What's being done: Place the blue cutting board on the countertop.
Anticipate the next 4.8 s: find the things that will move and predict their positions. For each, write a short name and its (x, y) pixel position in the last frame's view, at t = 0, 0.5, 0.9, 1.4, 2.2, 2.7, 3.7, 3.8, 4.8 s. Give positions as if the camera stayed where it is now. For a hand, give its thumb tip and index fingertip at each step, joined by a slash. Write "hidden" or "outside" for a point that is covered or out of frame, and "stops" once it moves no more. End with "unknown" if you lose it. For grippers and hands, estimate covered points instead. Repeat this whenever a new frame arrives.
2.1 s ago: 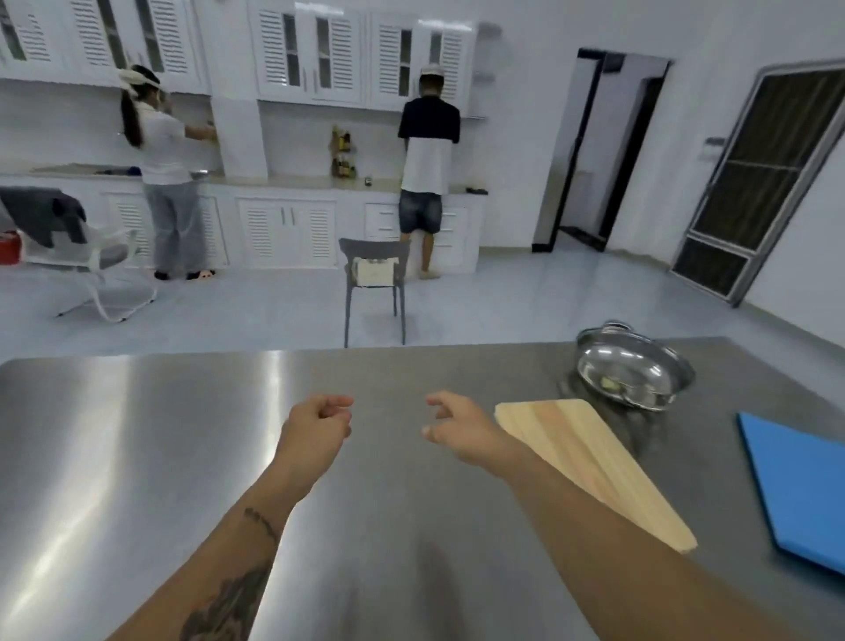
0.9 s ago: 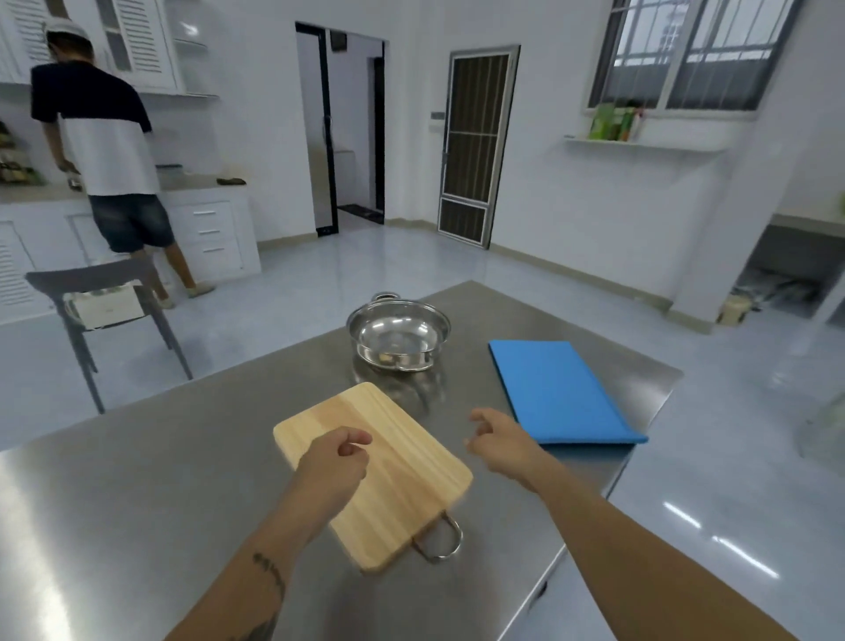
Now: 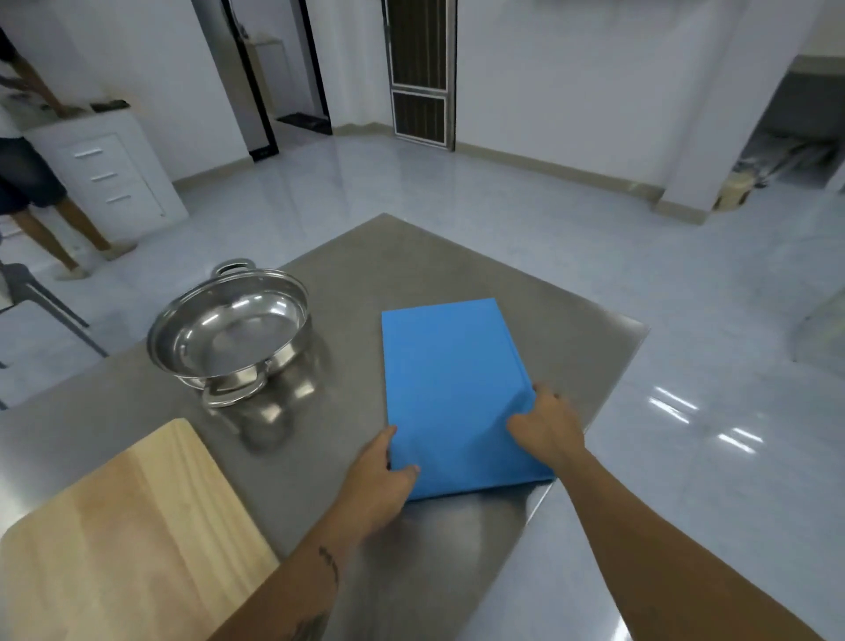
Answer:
blue cutting board: (456, 393) (447, 407) (420, 438) (91, 560) hidden hidden hidden hidden hidden
left hand: (413, 473)/(392, 434) (382, 472)/(376, 420) (332, 510)/(320, 453) outside unknown
right hand: (514, 420)/(526, 398) (498, 427)/(516, 384) (496, 461)/(493, 420) (221, 603)/(229, 515) outside unknown

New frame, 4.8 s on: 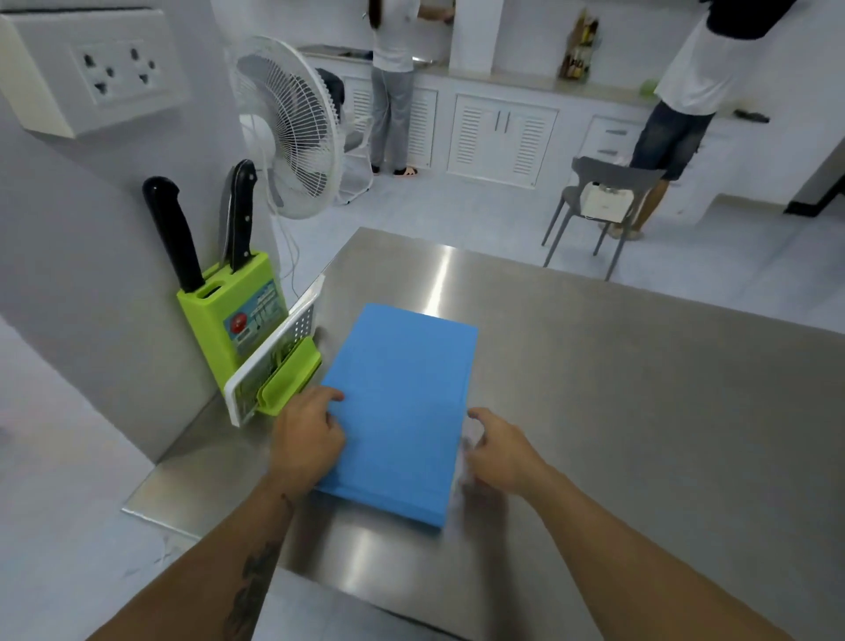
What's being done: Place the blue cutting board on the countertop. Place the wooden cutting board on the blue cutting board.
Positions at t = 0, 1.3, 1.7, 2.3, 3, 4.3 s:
wooden cutting board: hidden outside outside outside outside (414, 386)
left hand: (324, 424)/(340, 402) outside outside outside outside (340, 382)/(339, 357)
right hand: (470, 455)/(467, 415) outside outside outside outside (456, 418)/(470, 379)

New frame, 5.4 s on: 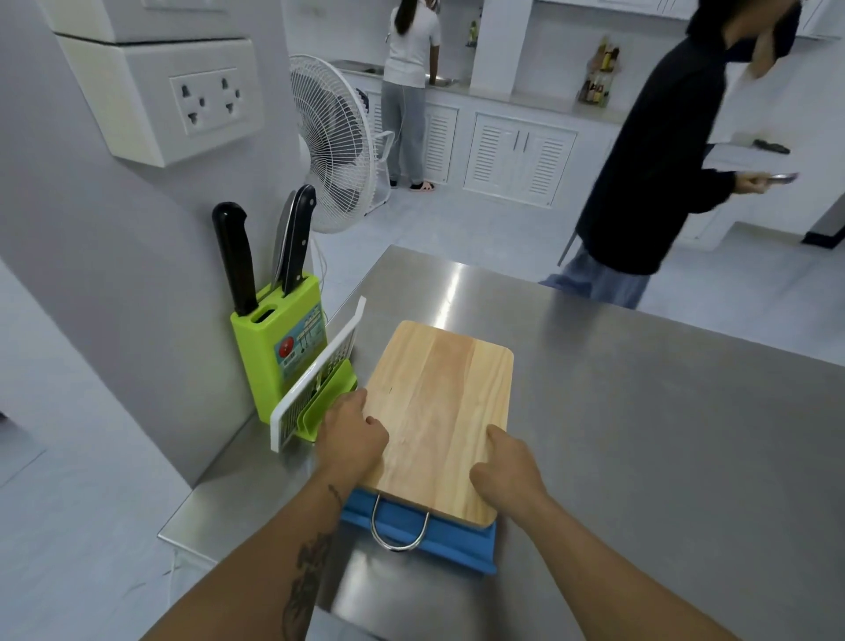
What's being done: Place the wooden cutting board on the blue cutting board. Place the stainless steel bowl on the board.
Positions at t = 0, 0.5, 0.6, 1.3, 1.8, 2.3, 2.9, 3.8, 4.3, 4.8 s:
stainless steel bowl with handles: outside outside outside outside outside outside outside outside outside (707, 426)
left hand: (369, 421)/(363, 391) (411, 418)/(416, 389) (455, 409)/(460, 383) outside outside outside outside outside (750, 421)/(787, 417) (616, 378)/(649, 364)
right hand: (488, 473)/(483, 464) (535, 465)/(538, 425) (571, 469)/(573, 431) outside outside outside outside outside outside outside

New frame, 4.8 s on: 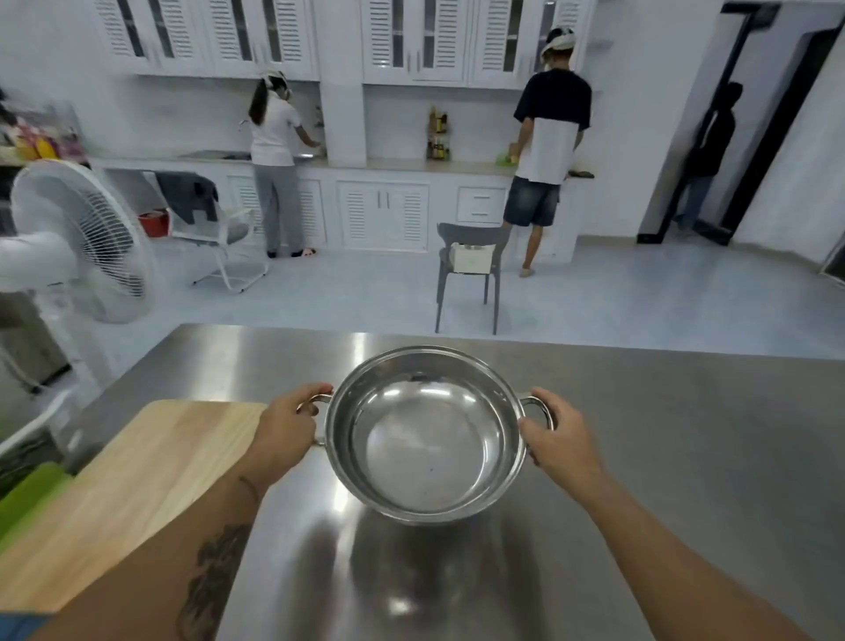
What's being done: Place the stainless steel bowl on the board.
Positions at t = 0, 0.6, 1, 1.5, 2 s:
stainless steel bowl with handles: (425, 434) (270, 440) (224, 455) (246, 403) (250, 358)
left hand: (302, 413)/(333, 392) (91, 423)/(139, 399) (54, 430)/(93, 403) (98, 379)/(128, 355) (141, 334)/(153, 316)
right hand: (520, 422)/(529, 392) (328, 435)/(341, 414) (269, 455)/(286, 438) (280, 398)/(309, 375) (277, 345)/(311, 333)

